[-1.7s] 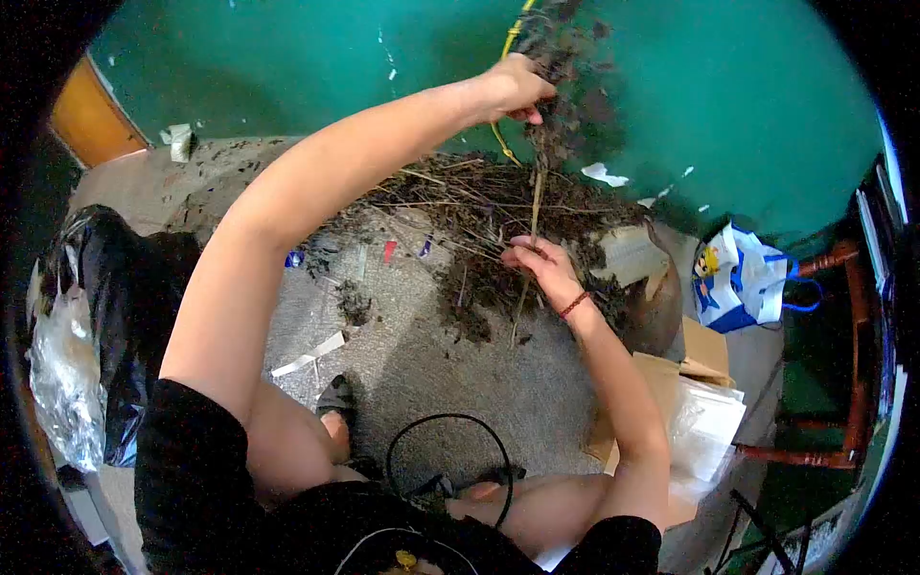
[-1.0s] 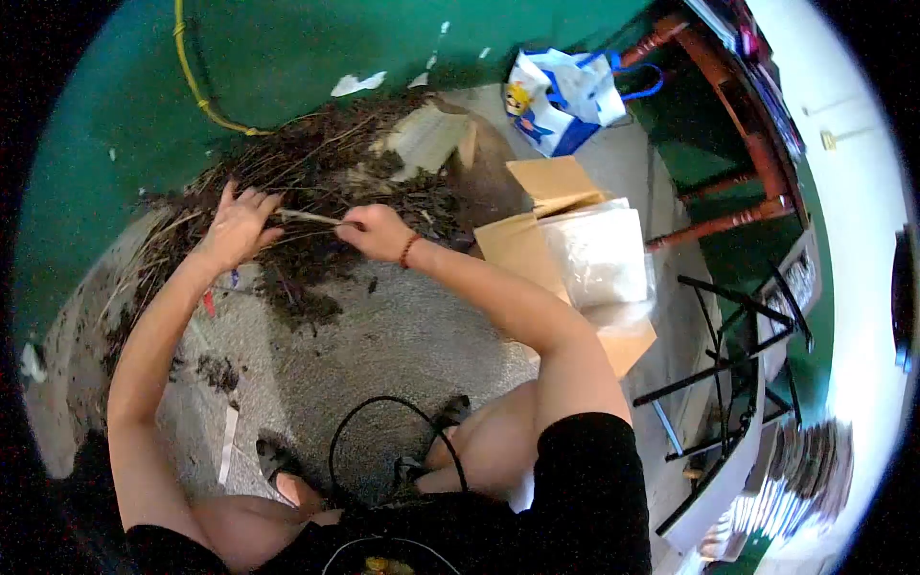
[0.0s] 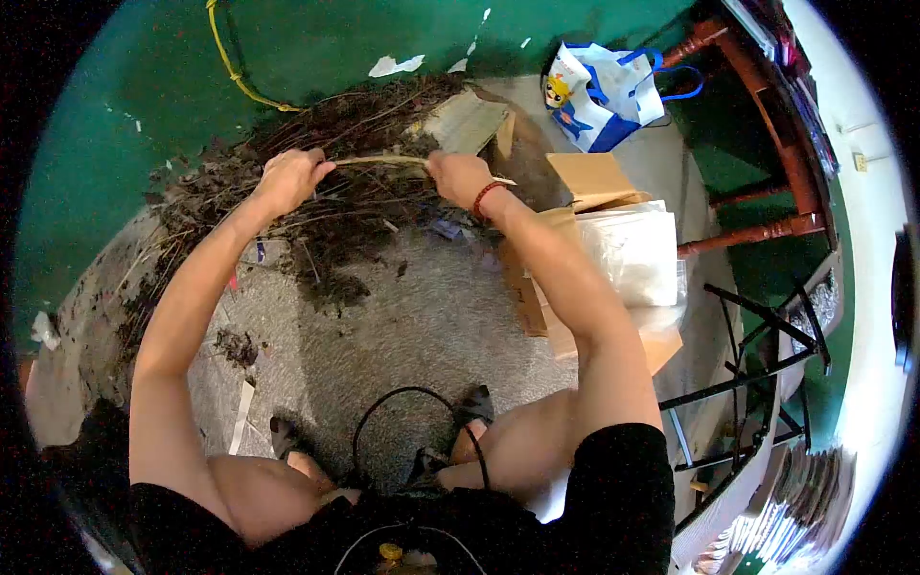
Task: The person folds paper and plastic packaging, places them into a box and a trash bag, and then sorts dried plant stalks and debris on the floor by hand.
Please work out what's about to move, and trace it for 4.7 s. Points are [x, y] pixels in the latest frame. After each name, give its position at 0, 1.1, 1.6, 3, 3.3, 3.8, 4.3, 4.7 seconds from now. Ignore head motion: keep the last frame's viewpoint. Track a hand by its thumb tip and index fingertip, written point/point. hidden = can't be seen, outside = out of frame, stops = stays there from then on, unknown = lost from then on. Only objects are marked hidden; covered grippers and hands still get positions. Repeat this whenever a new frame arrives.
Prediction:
single dried plant stalk: [379, 160] [362, 156] [359, 184] [309, 239] [318, 246] [339, 244] [352, 239] [357, 237]
left hand: [331, 164]/[315, 166] [328, 170]/[313, 178] [322, 193]/[308, 194] [156, 253]/[136, 239] [220, 397]/[208, 393] [234, 408]/[232, 401] [205, 357]/[199, 363] [171, 248]/[158, 239]
right hand: [429, 166]/[437, 167] [412, 156]/[423, 164] [406, 190]/[419, 189] [295, 278]/[293, 283] [305, 275]/[302, 277] [324, 285]/[326, 293] [340, 274]/[344, 287] [340, 279]/[346, 291]

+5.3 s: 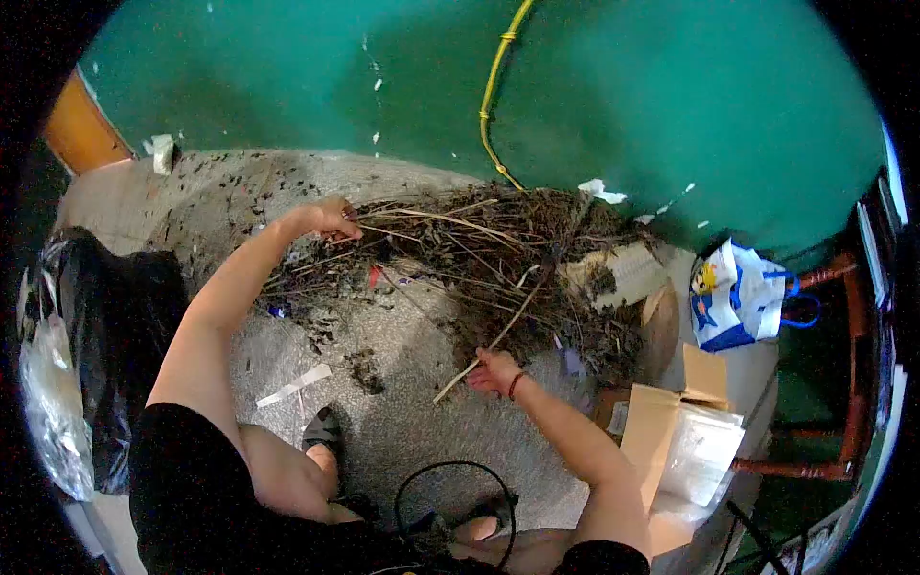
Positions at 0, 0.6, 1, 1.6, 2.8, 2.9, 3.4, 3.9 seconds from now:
single dried plant stalk: [510, 323] [517, 331] [517, 331] [517, 331] [517, 331] [517, 331] [482, 330] [503, 327]
large pile of dried leafy stalks: [463, 247] [463, 247] [463, 247] [463, 247] [463, 247] [471, 252] [460, 262] [493, 286]
left hand: [357, 238]/[351, 228] [79, 387]/[35, 241] outside outside/[557, 525] [424, 229]/[414, 190] [415, 243]/[410, 200] [415, 254]/[409, 232] [441, 266]/[439, 243]

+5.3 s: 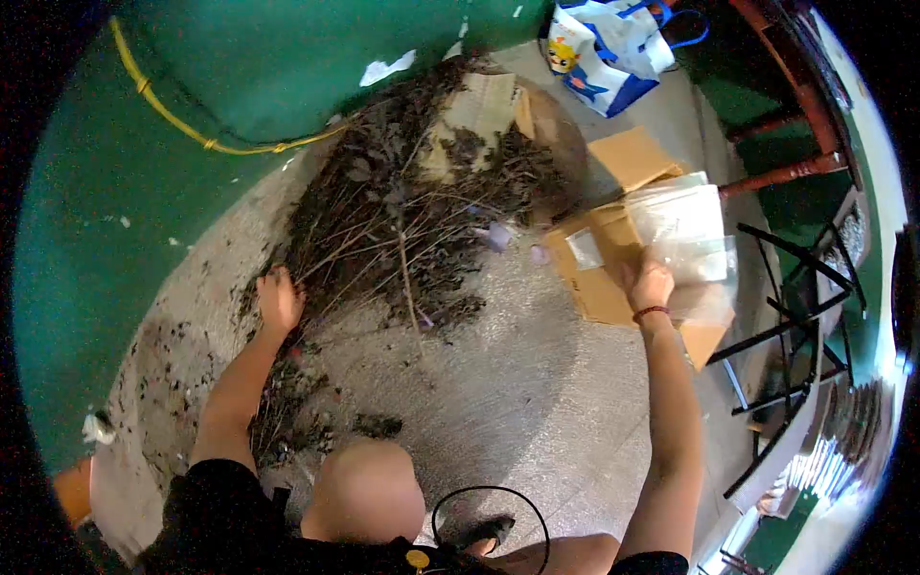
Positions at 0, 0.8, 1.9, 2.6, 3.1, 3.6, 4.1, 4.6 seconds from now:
single dried plant stalk: [404, 259] [404, 259] [474, 296] hidden hidden hidden hidden hidden
open cardboard box with plastic packaging: [641, 252] [686, 439] stops
large pile of dried leafy stalks: [362, 230] [353, 252] [410, 294] [522, 347] [527, 326] stops
bunch of long dried stalks: hidden hidden hidden hidden [457, 396] [457, 396] [527, 359] [577, 383]
left hand: [296, 293]/[280, 272] [292, 298]/[271, 263] [322, 383]/[305, 350] [513, 366]/[509, 328] [250, 440]/[241, 433] [333, 445]/[332, 429] [452, 370]/[437, 355] [439, 370]/[431, 349]
right hand: [622, 267]/[644, 254] [683, 437]/[698, 435] [446, 344]/[440, 317] [583, 365]/[582, 354] [575, 392]/[574, 386] [551, 397]/[551, 392] [559, 429]/[560, 420] [588, 421]/[589, 414]

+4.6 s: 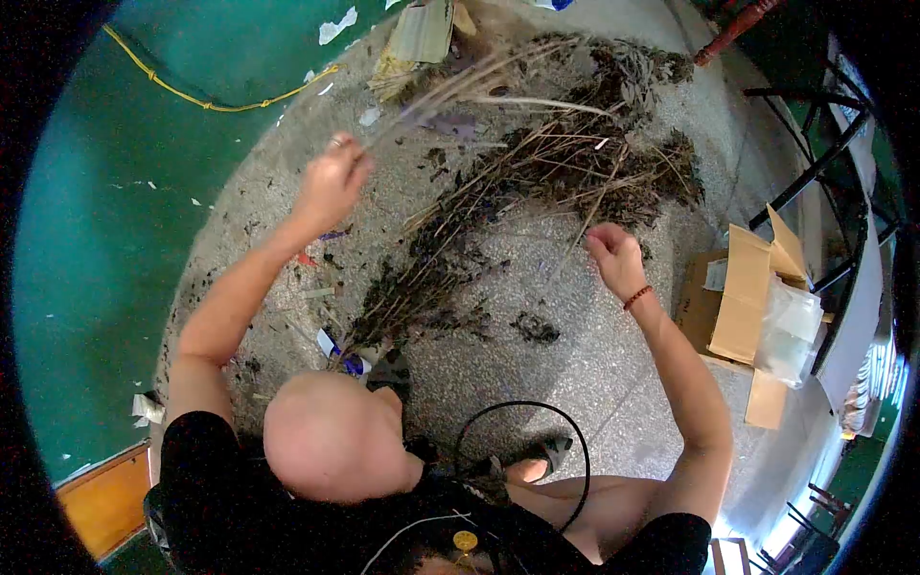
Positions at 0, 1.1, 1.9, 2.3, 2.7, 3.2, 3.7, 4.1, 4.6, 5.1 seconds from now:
single dried plant stalk: hidden hidden hidden hidden [611, 212] [582, 207] [582, 169] hidden hidden hidden
bunch of long dried stalks: [453, 89] [394, 38] [150, 52] hidden [438, 54] [552, 94] [618, 117] [637, 132] [636, 144] [715, 174]
left hand: [368, 167]/[362, 155] [254, 135]/[248, 128] [55, 226]/[59, 226] [35, 270]/[42, 272] [320, 158]/[321, 161] [499, 162]/[494, 170] [542, 204]/[532, 190] [547, 231]/[545, 226] [566, 286]/[557, 297] [592, 323]/[579, 335]
right hand: [591, 244]/[593, 239] [527, 171]/[526, 130] [540, 179]/[541, 150] [565, 186]/[549, 148] [584, 271]/[575, 258] [593, 220]/[591, 211] [564, 222]/[563, 209] [647, 168]/[638, 156] [629, 140]/[573, 115] [669, 171]/[586, 122]

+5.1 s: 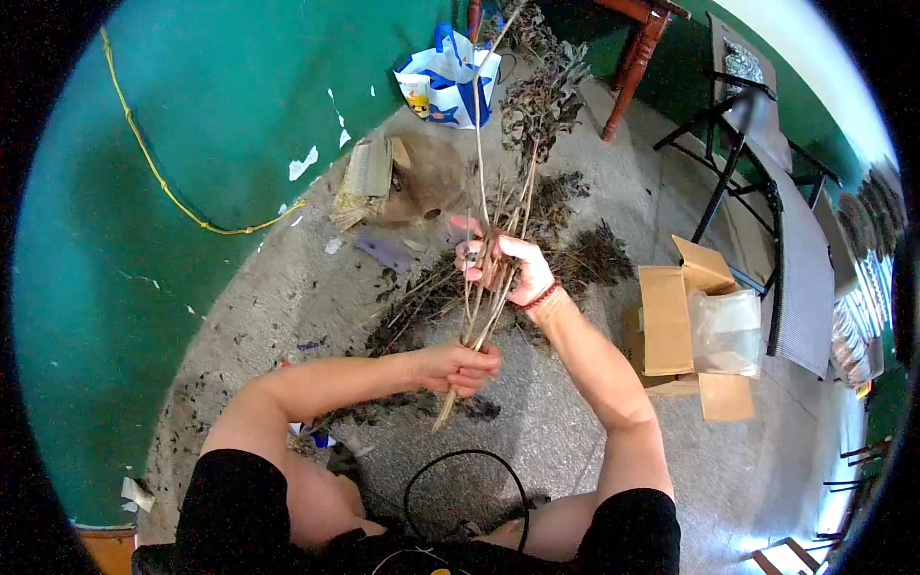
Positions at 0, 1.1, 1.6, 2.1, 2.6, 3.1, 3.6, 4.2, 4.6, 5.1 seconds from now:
bunch of long dried stalks: [503, 223] [455, 202] [406, 161] [360, 178] [348, 165] [362, 162] [427, 196] [483, 211] [485, 221] [480, 235]
left hand: [497, 360]/[491, 371] [469, 221]/[462, 211] [355, 209]/[350, 191] [321, 213]/[318, 193] [302, 208]/[297, 187] [314, 208]/[309, 185] [370, 236]/[369, 215] [426, 262]/[421, 238] [440, 287]/[432, 254] [471, 276]/[460, 222]
right hand: [504, 236]/[458, 223] [451, 274]/[454, 262] [617, 179]/[635, 146] [569, 192]/[566, 172] [533, 225]/[530, 223] [543, 192]/[548, 200] [592, 187]/[586, 198] [601, 179]/[562, 172] [566, 176]/[546, 172] [534, 179]/[504, 177]

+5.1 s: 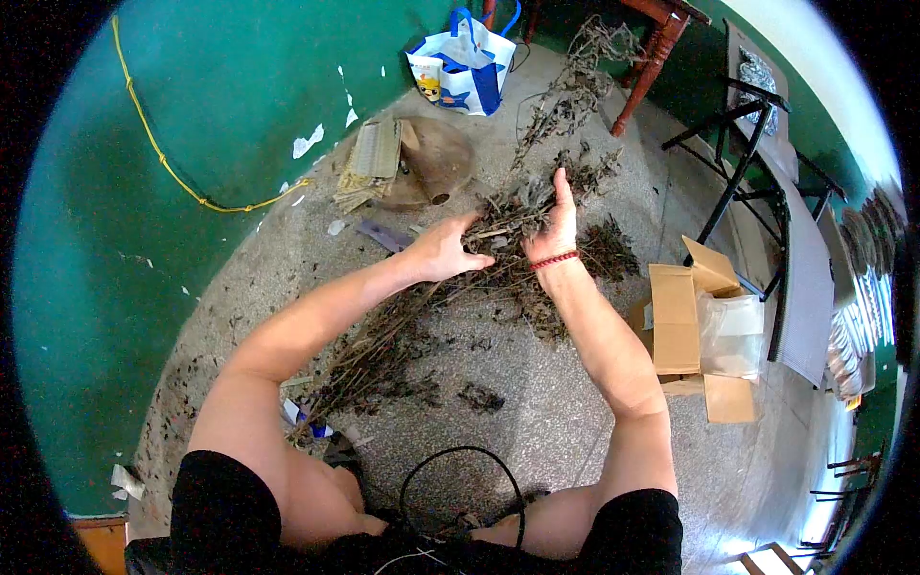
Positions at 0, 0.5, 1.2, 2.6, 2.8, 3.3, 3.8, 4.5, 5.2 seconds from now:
bunch of long dried stalks: [503, 223] [490, 204] [507, 252] [478, 209] [472, 221] [477, 224] [545, 174] [502, 183] [409, 214]
left hand: [493, 266]/[482, 208] [458, 236]/[461, 203] [473, 266]/[485, 236] [504, 166]/[507, 152] [501, 205]/[505, 158] [511, 215]/[492, 133] [449, 160]/[478, 209] [410, 158]/[414, 162] [405, 160]/[403, 155]
right hand: [563, 169]/[530, 165] [542, 237]/[555, 171] [555, 261]/[557, 238] [487, 170]/[487, 162] [492, 170]/[481, 167] [503, 165]/[497, 160] [630, 145]/[614, 141] [610, 167]/[591, 159] [463, 242]/[467, 249]

